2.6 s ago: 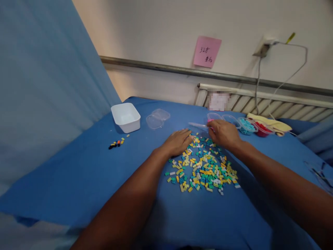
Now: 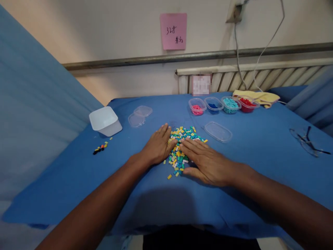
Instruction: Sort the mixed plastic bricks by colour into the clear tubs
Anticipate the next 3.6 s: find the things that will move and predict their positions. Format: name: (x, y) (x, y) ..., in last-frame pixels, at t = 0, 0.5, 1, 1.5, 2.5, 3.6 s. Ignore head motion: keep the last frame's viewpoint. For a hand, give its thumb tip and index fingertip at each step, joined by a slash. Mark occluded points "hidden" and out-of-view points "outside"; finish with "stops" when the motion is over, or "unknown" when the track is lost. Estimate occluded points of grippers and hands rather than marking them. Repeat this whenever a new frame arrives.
left hand: (177, 141)/(170, 129) (183, 178)/(177, 150) (180, 155)/(176, 138) (191, 172)/(186, 147) (188, 170)/(183, 147) (210, 160)/(199, 139)
right hand: (184, 174)/(180, 148) (183, 182)/(178, 152) (177, 166)/(176, 143) (184, 189)/(178, 153) (191, 180)/(185, 150) (215, 136)/(219, 125)

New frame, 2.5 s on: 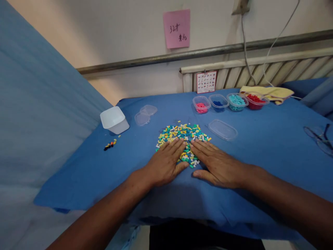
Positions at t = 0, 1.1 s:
left hand: (190, 166)/(186, 144) (212, 157)/(201, 136)
right hand: (192, 176)/(187, 147) (218, 133)/(223, 122)

